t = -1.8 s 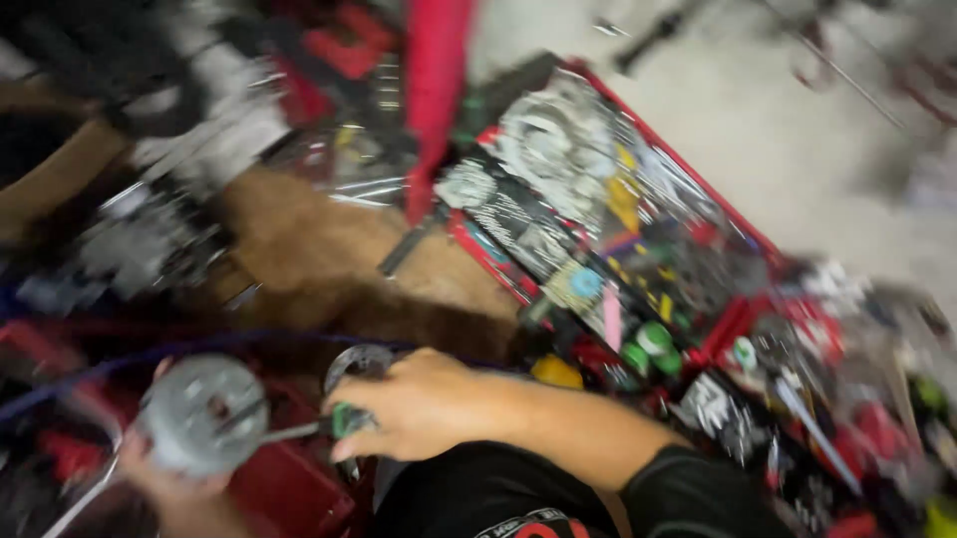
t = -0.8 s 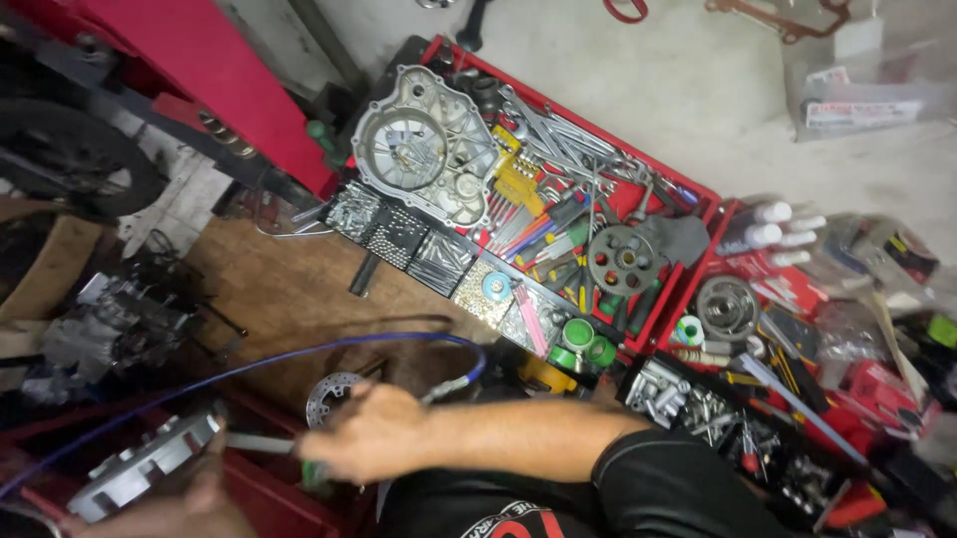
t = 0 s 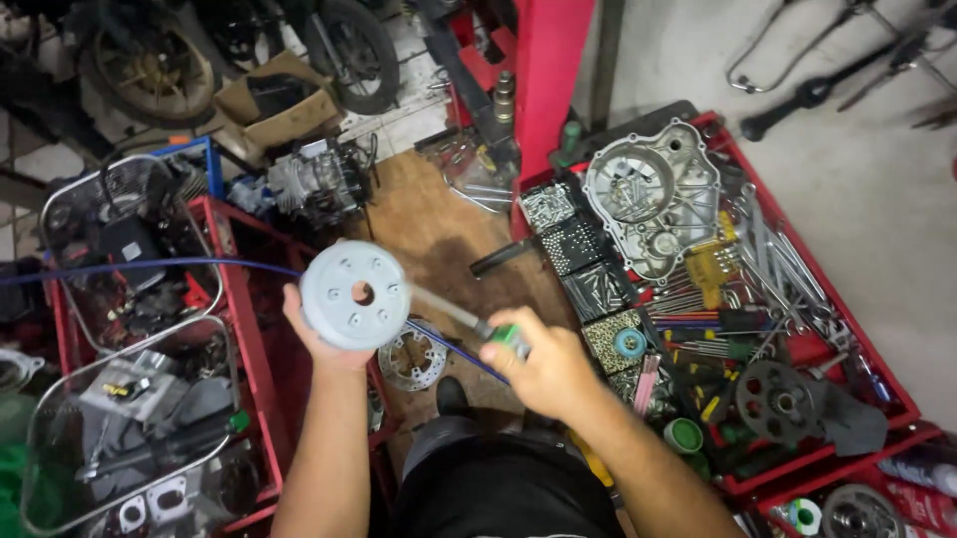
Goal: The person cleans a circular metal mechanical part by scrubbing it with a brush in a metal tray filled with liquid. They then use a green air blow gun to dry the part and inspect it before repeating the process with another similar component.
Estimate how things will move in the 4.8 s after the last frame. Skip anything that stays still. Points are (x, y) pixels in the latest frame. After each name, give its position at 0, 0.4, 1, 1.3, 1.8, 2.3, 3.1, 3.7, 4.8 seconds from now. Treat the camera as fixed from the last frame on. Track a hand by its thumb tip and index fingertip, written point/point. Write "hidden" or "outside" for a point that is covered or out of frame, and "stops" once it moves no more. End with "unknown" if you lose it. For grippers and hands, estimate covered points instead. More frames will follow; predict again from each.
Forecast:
silver clutch basket: (356, 294) (354, 293) (336, 279) (339, 287) (321, 288) (323, 297) (274, 330) (186, 436) (804, 389)
green air blow gun: (498, 335) (472, 346) (463, 363) (455, 343) (463, 347) (424, 380) (402, 346) (194, 273) hidden
blue air hose: (194, 262) (180, 257) (179, 258) (181, 259) (160, 259) (251, 263) (154, 268) (21, 211) hidden
left hand: (259, 308)/(297, 258) (262, 297)/(302, 256) (277, 276)/(318, 251) (298, 281)/(319, 242) (259, 284)/(298, 244) (297, 288)/(297, 268) (219, 334)/(254, 313) (109, 468)/(158, 418) (825, 435)/(833, 366)
right hand: (484, 354)/(491, 321) (459, 367)/(463, 333) (453, 379)/(461, 354) (444, 362)/(454, 331) (453, 366)/(462, 343) (414, 400)/(429, 366) (396, 362)/(395, 333) (199, 297)/(192, 267) outside

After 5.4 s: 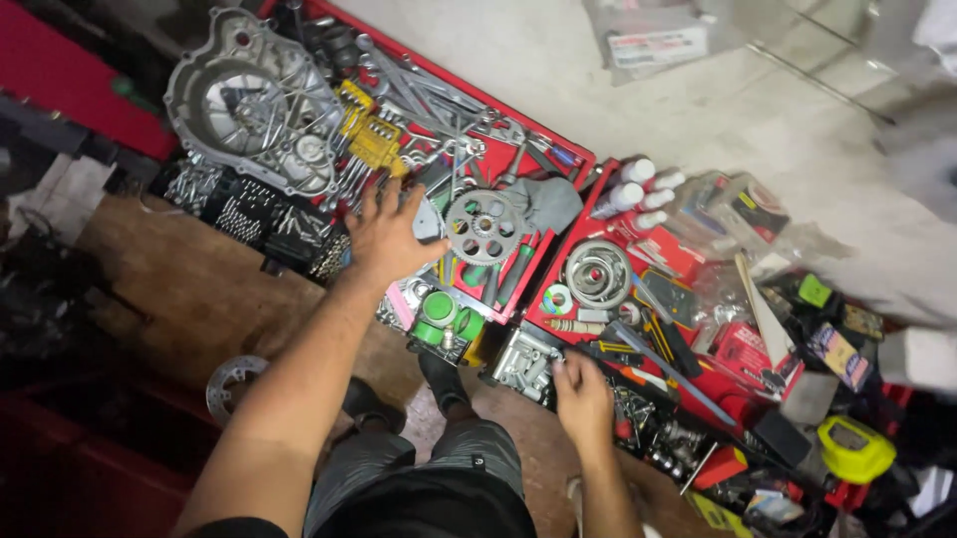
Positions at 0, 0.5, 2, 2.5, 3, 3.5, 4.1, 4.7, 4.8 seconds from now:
silver clutch basket: (416, 218) (408, 220) (383, 317) (402, 312) (435, 300) (521, 240) (513, 228) (523, 205) (523, 205)
large gear with round holes: (483, 227) (483, 227) (411, 312) (431, 307) (461, 295) (548, 230) (520, 206) stops
left hand: (450, 243)/(419, 184) (431, 209)/(397, 176) (347, 284)/(398, 269) (371, 273)/(427, 262) (406, 264)/(459, 258) (485, 197)/(495, 199) (311, 375)/(307, 358) outside outside
right hand: (558, 370)/(567, 359) (511, 359)/(519, 344) (392, 330)/(405, 297) (413, 323)/(432, 290) (449, 307)/(470, 280) (534, 233)/(557, 221) (513, 217)/(540, 198) (433, 398)/(425, 378) (423, 422)/(413, 403)

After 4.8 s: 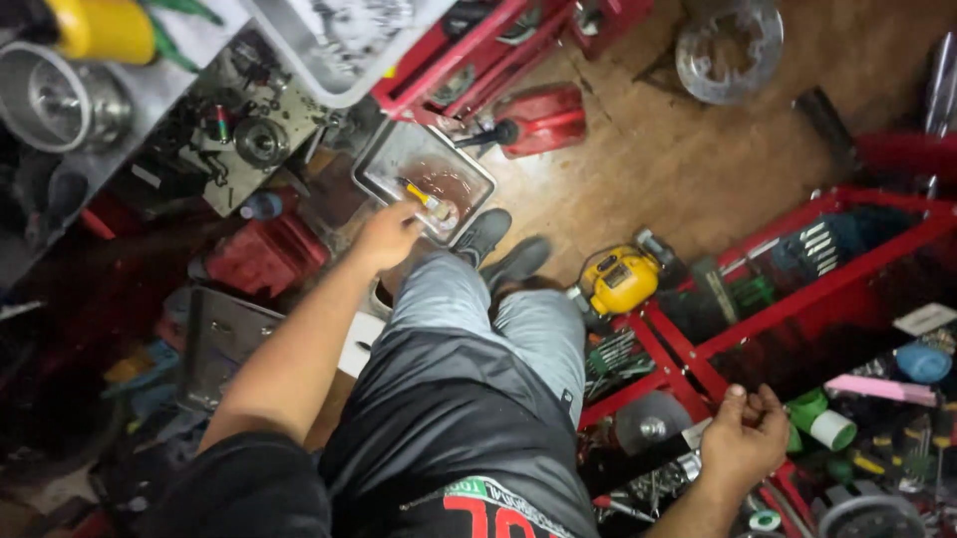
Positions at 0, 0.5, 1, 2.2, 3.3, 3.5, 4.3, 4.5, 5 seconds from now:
yellow-handled brush: (422, 196) (422, 196) (422, 196) (474, 184) (461, 193) (461, 195) (465, 200) (452, 198) (473, 203)
flat metal ring plate: (443, 214) (443, 214) (443, 214) (452, 213) (443, 199) (445, 192) stops
left hand: (423, 221)/(423, 214) (318, 279)/(314, 266) (399, 227)/(397, 218) (449, 211)/(444, 190) (445, 193)/(447, 187) (434, 184)/(439, 183) (435, 183)/(438, 180) (436, 182)/(443, 181) (432, 180)/(436, 175)
right hand: (740, 388)/(765, 387) (600, 317)/(616, 314) (494, 254)/(503, 250) (469, 189)/(476, 189) (450, 185)/(456, 183) (456, 192)/(461, 189) (453, 194)/(458, 200) (446, 188)/(453, 184) (465, 193)/(471, 189)

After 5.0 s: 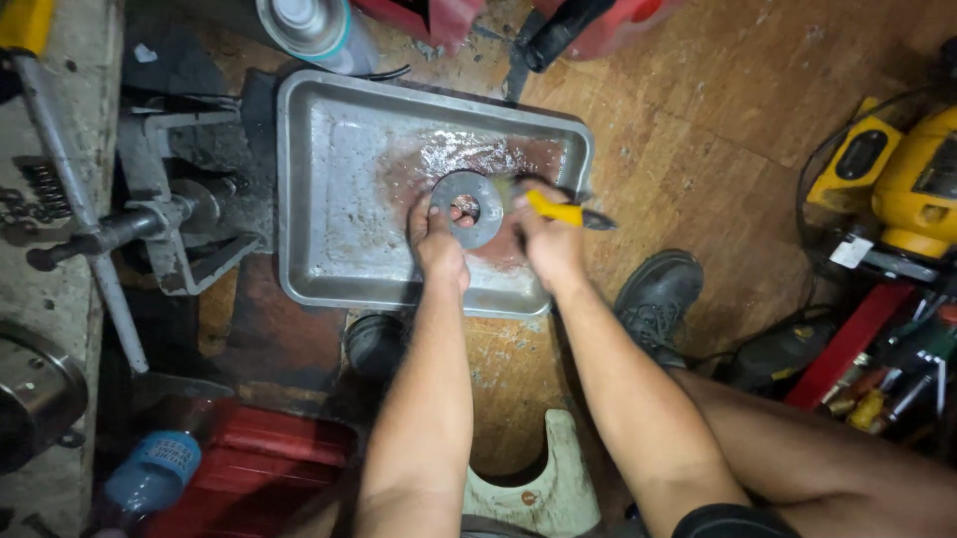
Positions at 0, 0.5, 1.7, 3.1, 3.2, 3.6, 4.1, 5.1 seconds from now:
yellow-handled brush: (550, 209) (539, 215) (522, 208) (536, 199) (501, 218) (519, 218) (510, 235) (527, 255)
flat metal ring plate: (465, 209) (457, 229) (465, 235) (455, 215) (458, 232) (459, 225) (461, 226) (445, 227)
left hand: (431, 212)/(432, 199) (426, 200)/(459, 195) (430, 209)/(456, 218) (418, 195)/(445, 208) (423, 206)/(453, 218) (414, 201)/(447, 214) (426, 208)/(464, 210) (438, 233)/(436, 230)
right hand: (520, 199)/(524, 184) (508, 205)/(513, 190) (477, 211)/(483, 199) (508, 200)/(514, 193) (471, 214)/(476, 208) (496, 221)/(500, 209) (490, 226)/(494, 211) (493, 252)/(497, 238)

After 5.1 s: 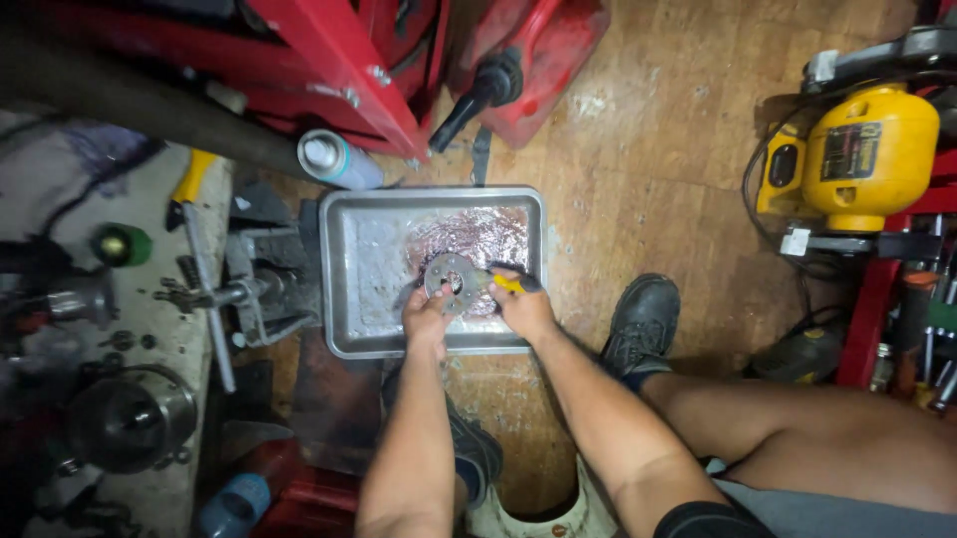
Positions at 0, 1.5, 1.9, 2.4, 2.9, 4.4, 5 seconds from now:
yellow-handled brush: (505, 284) hidden (457, 277) stops
flat metal ring plate: (450, 282) (452, 261) (439, 242) (439, 261) (340, 356) hidden hidden
left hand: (443, 287)/(441, 284) (415, 228)/(451, 225) (410, 214)/(442, 216) (408, 218)/(448, 234) (213, 254)/(361, 270) unknown
right hand: (482, 288)/(485, 279) (541, 261)/(526, 226) (497, 195)/(491, 168) (672, 152)/(660, 132) unknown

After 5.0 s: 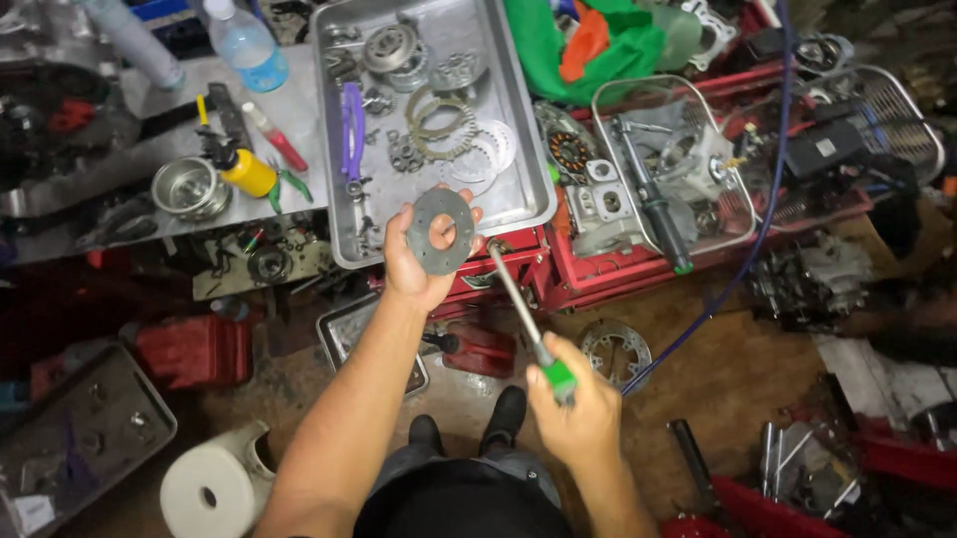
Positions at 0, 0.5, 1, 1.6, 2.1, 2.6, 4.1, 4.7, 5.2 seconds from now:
green air blow gun: (552, 368) (545, 392) (564, 402) (598, 395) (653, 418) (669, 398) (658, 395) (672, 391) (634, 412)
blue air hose: (769, 217) (792, 239) (815, 246) (822, 258) (847, 257) (873, 252) (872, 256) (874, 263) (869, 270)
flat metal ring plate: (441, 230) (454, 231) (491, 237) (513, 248) (549, 260) (563, 227) (564, 233) (561, 257) (541, 261)
left hand: (411, 207)/(445, 193) (417, 205)/(458, 189) (458, 208)/(498, 192) (497, 223)/(528, 206) (542, 283)/(575, 227) (578, 266)/(599, 253) (569, 264)/(596, 219) (559, 288)/(589, 235) (534, 233)/(556, 221)
right hand: (532, 378)/(550, 343) (535, 395)/(549, 359) (554, 406)/(565, 368) (583, 406)/(594, 371) (634, 423)/(639, 386) (653, 404)/(660, 371) (633, 411)/(640, 372) (659, 396)/(666, 362) (622, 419)/(626, 387)

